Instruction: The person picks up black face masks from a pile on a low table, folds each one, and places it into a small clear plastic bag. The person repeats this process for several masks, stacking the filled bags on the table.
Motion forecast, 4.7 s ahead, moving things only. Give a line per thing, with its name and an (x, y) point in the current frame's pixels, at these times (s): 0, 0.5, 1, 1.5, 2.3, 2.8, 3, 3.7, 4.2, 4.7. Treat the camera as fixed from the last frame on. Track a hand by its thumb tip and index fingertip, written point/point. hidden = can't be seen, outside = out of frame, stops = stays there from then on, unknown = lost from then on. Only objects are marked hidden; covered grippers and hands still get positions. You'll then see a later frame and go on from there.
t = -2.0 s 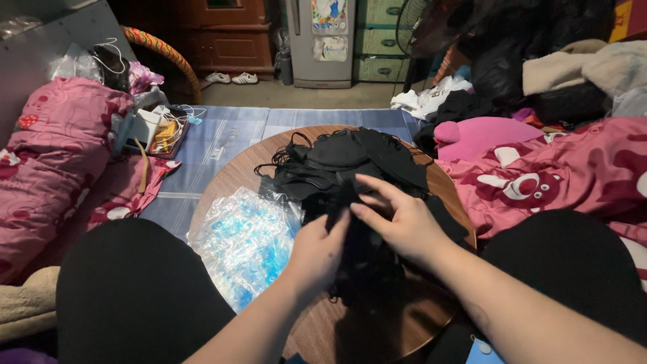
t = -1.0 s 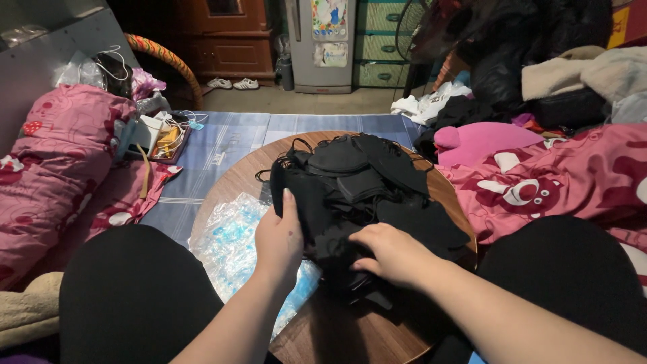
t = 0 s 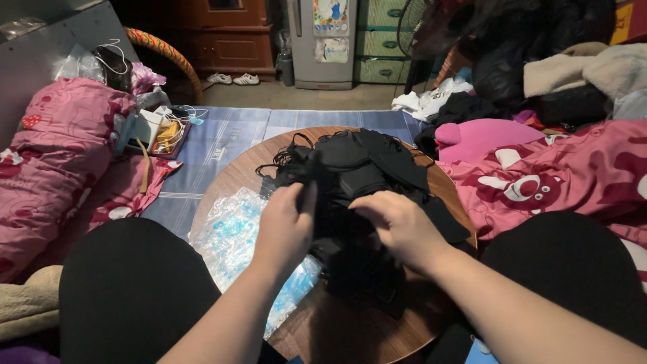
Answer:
stack of black face masks: (316, 192) (339, 205) (316, 195) (344, 212) (348, 213) (347, 221) (343, 210) (319, 201) (319, 203) (320, 207)
black face mask: (354, 231) (366, 211) (363, 195) (360, 212) hidden hidden hidden hidden hidden hidden
black face mask: hidden hidden hidden hidden hidden hidden hidden (405, 219) (406, 225) (380, 232)
left hand: (313, 200)/(314, 196) (335, 227)/(334, 223) (327, 185)/(335, 209) (358, 207)/(356, 230) (359, 224)/(356, 242) (356, 219)/(354, 260) (339, 198)/(341, 237) (304, 188)/(318, 213) (307, 190)/(322, 219) (325, 204)/(328, 235)
right hand: (366, 217)/(353, 209) (371, 193)/(370, 182) (384, 180)/(389, 171) (372, 197)/(366, 183) (365, 194)/(366, 167) (359, 212)/(348, 186) (366, 211)/(359, 180) (406, 235)/(418, 203) (408, 223)/(412, 219) (380, 215)/(374, 214)

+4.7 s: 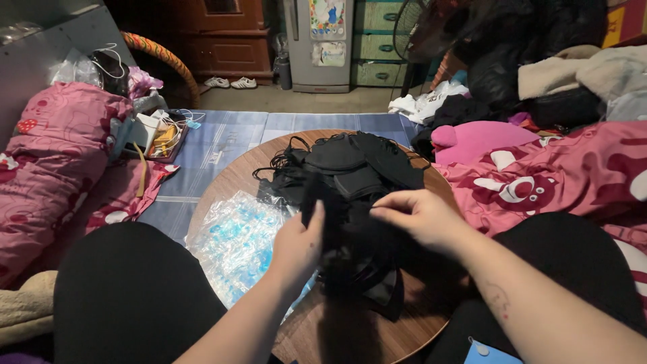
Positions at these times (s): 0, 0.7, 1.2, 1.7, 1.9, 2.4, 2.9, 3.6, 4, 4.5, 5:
stack of black face masks: (319, 207) (304, 206) (320, 205) (345, 212) (345, 213) (349, 212) (343, 223) (321, 199) (313, 198) (315, 201) (324, 206)
black face mask: (379, 233) (352, 211) (364, 206) (358, 212) hidden hidden hidden hidden hidden hidden hidden
black face mask: hidden hidden hidden hidden hidden hidden hidden hidden (398, 221) (398, 223) (379, 237)
left hand: (324, 204)/(327, 235) (311, 207)/(316, 225) (333, 205)/(344, 221) (349, 210)/(358, 227) (349, 210)/(358, 226) (351, 216)/(356, 232) (355, 231)/(347, 218) (312, 192)/(323, 210) (304, 193)/(315, 208) (305, 196)/(318, 217) (331, 221)/(331, 218)
right hand: (379, 215)/(372, 214) (373, 220)/(378, 209) (387, 192)/(378, 182) (375, 198)/(368, 191) (372, 201)/(365, 193) (372, 196)/(368, 182) (352, 211)/(343, 185) (365, 220)/(363, 207) (388, 248)/(399, 216) (399, 228)/(406, 228) (379, 219)/(375, 219)

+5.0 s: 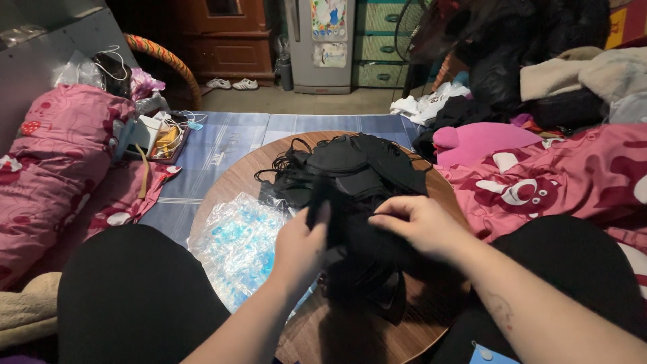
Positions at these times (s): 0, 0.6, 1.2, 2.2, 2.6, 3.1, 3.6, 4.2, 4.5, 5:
stack of black face masks: (323, 207) (340, 212) (327, 204) (352, 220) (351, 217) (352, 220) (352, 220) (353, 220) (323, 206) (320, 202)
black face mask: (379, 239) (372, 239) (368, 209) (360, 220) hidden hidden hidden hidden hidden hidden
left hand: (331, 223)/(331, 220) (351, 223)/(348, 242) (340, 205)/(347, 229) (360, 221)/(366, 238) (360, 228)/(351, 240) (351, 241)/(349, 228) (347, 245)/(349, 228) (351, 238)/(350, 236) (326, 219)/(328, 234) (318, 205)/(322, 231)
right hand: (379, 221)/(375, 221) (375, 219)/(377, 214) (389, 192)/(388, 182) (371, 202)/(367, 192) (365, 194)/(366, 183) (345, 209)/(355, 185) (345, 214)/(353, 186) (343, 216)/(352, 186) (388, 209)/(400, 192) (401, 252)/(405, 216)

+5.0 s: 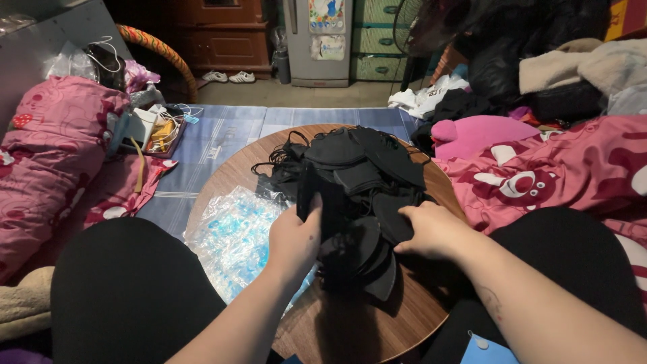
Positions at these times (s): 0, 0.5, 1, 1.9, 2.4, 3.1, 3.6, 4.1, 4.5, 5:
stack of black face masks: (318, 197) (319, 198) (336, 202) (335, 205) (350, 213) (351, 231) (346, 209) (317, 193) stops
black face mask: (396, 217) (402, 211) (379, 227) (363, 210) (359, 213) hidden hidden hidden hidden hidden
left hand: (316, 200)/(321, 226) (316, 200)/(322, 224) (356, 215)/(352, 232) (343, 192)/(357, 224) (355, 212)/(368, 235) (357, 245)/(358, 257) (352, 209)/(350, 252) (302, 179)/(323, 217) stops
right hand: (399, 248)/(403, 212) (402, 196)/(395, 187) (377, 211)/(373, 201) (376, 195)/(371, 185) (371, 199)/(366, 193) (353, 208)/(341, 195) (357, 207)/(355, 168) (384, 206)/(388, 194) (395, 242)/(406, 210) (401, 248)/(408, 211)

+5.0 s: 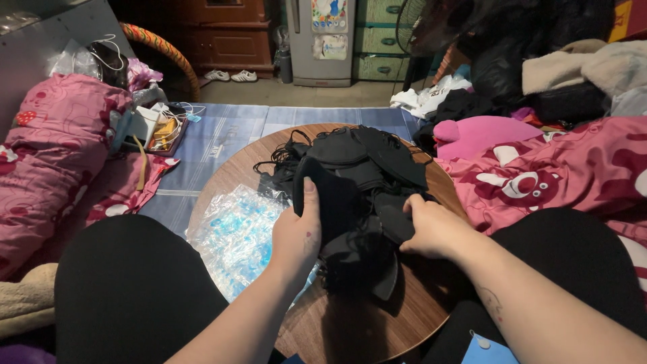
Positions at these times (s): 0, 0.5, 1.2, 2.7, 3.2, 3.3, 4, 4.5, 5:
stack of black face masks: (321, 194) (323, 196) (318, 195) (333, 205) (352, 214) (352, 214) (350, 216) (348, 223) (347, 210)
black face mask: (396, 216) (398, 217) (397, 201) (380, 197) (362, 212) (362, 212) hidden hidden hidden
left hand: (308, 180)/(325, 215) (308, 182)/(324, 218) (302, 182)/(318, 214) (345, 204)/(363, 227) (358, 213)/(369, 236) (360, 214)/(369, 237) (366, 225)/(364, 244) (355, 234)/(351, 245) (356, 226)/(352, 250)
right hand: (402, 248)/(409, 211) (408, 246)/(414, 228) (409, 187)/(406, 179) (393, 184)/(391, 173) (376, 199)/(370, 188) (375, 201)/(369, 189) (362, 205)/(358, 184) (348, 215)/(340, 191) (354, 215)/(352, 173)

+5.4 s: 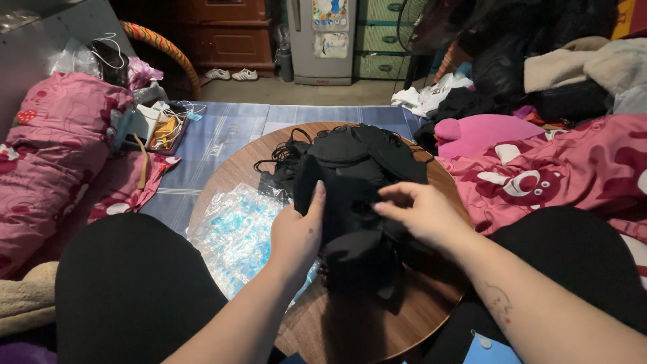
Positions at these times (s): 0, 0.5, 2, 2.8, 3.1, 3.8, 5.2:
stack of black face masks: (323, 197) (320, 194) (330, 197) (318, 197) (321, 197) (341, 209) (357, 212)
black face mask: hidden (395, 214) (372, 227) (365, 210) (375, 206) (367, 216) hidden
left hand: (321, 185)/(327, 221) (320, 185)/(326, 217) (340, 200)/(337, 226) (335, 190)/(334, 221) (333, 186)/(340, 219) (348, 200)/(364, 230) (364, 231)/(361, 247)
right hand: (378, 211)/(381, 194) (399, 245)/(403, 210) (384, 203)/(377, 202) (387, 187)/(391, 183) (389, 182)/(394, 189) (378, 195)/(377, 187) (374, 188)/(371, 177)

